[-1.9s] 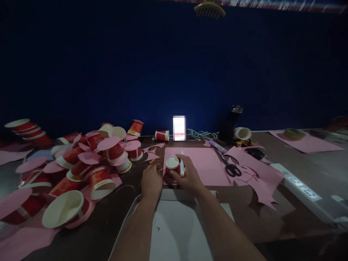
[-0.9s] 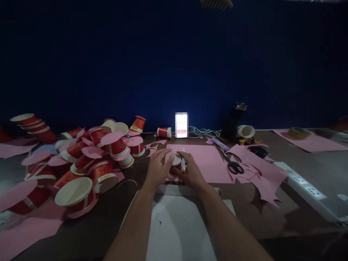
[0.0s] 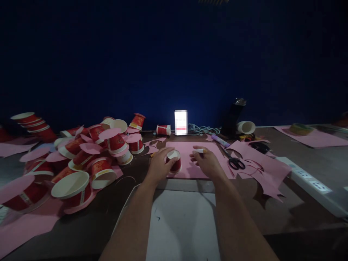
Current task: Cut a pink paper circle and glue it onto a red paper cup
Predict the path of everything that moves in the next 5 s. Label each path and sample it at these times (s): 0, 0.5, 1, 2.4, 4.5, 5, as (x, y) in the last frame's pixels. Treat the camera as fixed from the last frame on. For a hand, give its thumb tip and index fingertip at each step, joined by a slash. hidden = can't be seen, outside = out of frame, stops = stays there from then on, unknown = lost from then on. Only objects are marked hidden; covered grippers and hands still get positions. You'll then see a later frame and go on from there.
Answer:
white marker pen: (199, 151) (191, 162) (189, 164) (190, 158) (167, 145) (164, 145)
right hand: (192, 151)/(191, 148) (183, 167)/(181, 167) (184, 169)/(182, 171) (185, 165)/(186, 169) (170, 152)/(170, 152) (161, 148)/(161, 149)

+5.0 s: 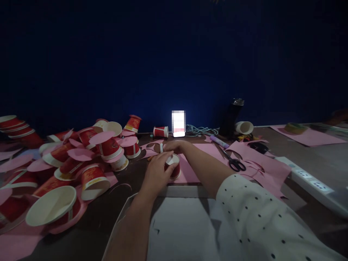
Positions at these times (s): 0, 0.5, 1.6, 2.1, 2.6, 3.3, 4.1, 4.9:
red paper cup with white base: (173, 165) (173, 165) (173, 165) (173, 165) (172, 164) (172, 166) (172, 168) (167, 152)
white marker pen: (162, 148) (166, 144) hidden hidden hidden (170, 182) (183, 184) (203, 162)
left hand: (176, 163)/(175, 152) (175, 163)/(175, 152) (176, 164)/(174, 152) (176, 164)/(174, 153) (175, 165)/(174, 153) (175, 164)/(174, 153) (175, 165)/(174, 153) (169, 148)/(165, 135)
right hand: (158, 151)/(159, 152) (166, 150)/(166, 150) (165, 183)/(164, 180) unknown

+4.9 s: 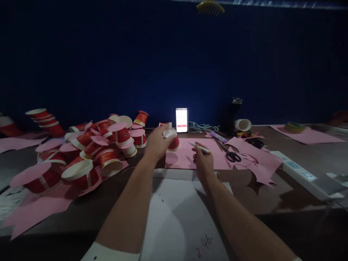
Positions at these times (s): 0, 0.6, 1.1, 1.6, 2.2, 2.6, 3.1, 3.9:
red paper cup with white base: (172, 139) (158, 142) (159, 142) (147, 118) (165, 132) (165, 133) stops
white marker pen: (202, 149) (194, 150) (192, 151) (193, 150) (193, 150) (192, 150) (193, 151) (185, 137)
left hand: (173, 135)/(170, 125) (158, 138)/(153, 131) (156, 139)/(153, 132) (148, 122)/(132, 116) (164, 133)/(156, 125) (165, 135)/(154, 127) (159, 149)/(158, 149) (163, 146)/(166, 143)
right hand: (198, 144)/(197, 142) (191, 148)/(188, 145) (188, 149)/(186, 147) (190, 149)/(187, 147) (190, 149)/(187, 147) (190, 149)/(186, 147) (190, 149)/(186, 147) (183, 136)/(179, 140)

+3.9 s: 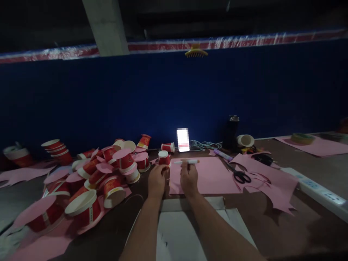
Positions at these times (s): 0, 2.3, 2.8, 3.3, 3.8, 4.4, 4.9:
white marker pen: (186, 162) (169, 168) (166, 171) (166, 171) hidden hidden hidden
pink paper sheet: (202, 175) (202, 175) (202, 175) (202, 175) (186, 159) (170, 161) (145, 156)
black-handled scissors: (238, 174) (238, 174) (236, 169) (233, 163) (223, 181) (190, 161) (184, 171)
left hand: (165, 172)/(168, 168) (164, 175)/(164, 176) (173, 180)/(168, 182) (177, 178)/(175, 180) (175, 158)/(174, 156) (176, 167)/(178, 163) (148, 156)/(151, 152)
right hand: (184, 161)/(181, 164) (247, 179)/(249, 176) unknown

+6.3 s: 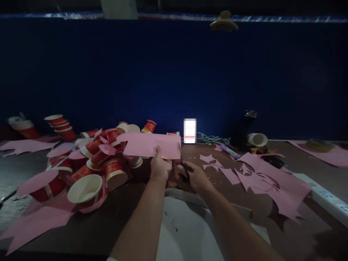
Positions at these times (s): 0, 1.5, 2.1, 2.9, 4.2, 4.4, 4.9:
pink paper sheet: (152, 146) (156, 145) (156, 144) (160, 146) stops
right hand: (178, 168)/(176, 164) (179, 167)/(177, 166) (179, 168)/(176, 165) (182, 167)/(181, 169) (179, 169)/(177, 167) stops

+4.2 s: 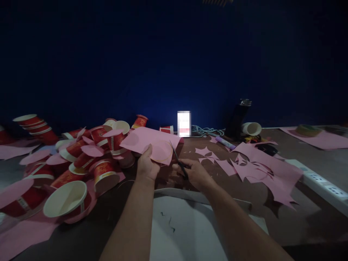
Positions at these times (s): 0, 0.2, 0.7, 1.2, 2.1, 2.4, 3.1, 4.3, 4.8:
pink paper sheet: (151, 144) (150, 144) (151, 144) (150, 144) (150, 144) (151, 143) (155, 144) (160, 144) (164, 147)
black-handled scissors: (179, 162) (179, 162) (179, 162) (180, 162) (179, 163) (179, 163) (179, 163) (182, 168) (183, 172)
right hand: (173, 166)/(171, 164) (173, 166)/(170, 165) (173, 167)/(171, 165) (172, 167)/(171, 165) (172, 166)/(171, 166) (172, 167)/(170, 167) (172, 167)/(170, 164) (175, 170)/(175, 173) (175, 174)/(174, 173)

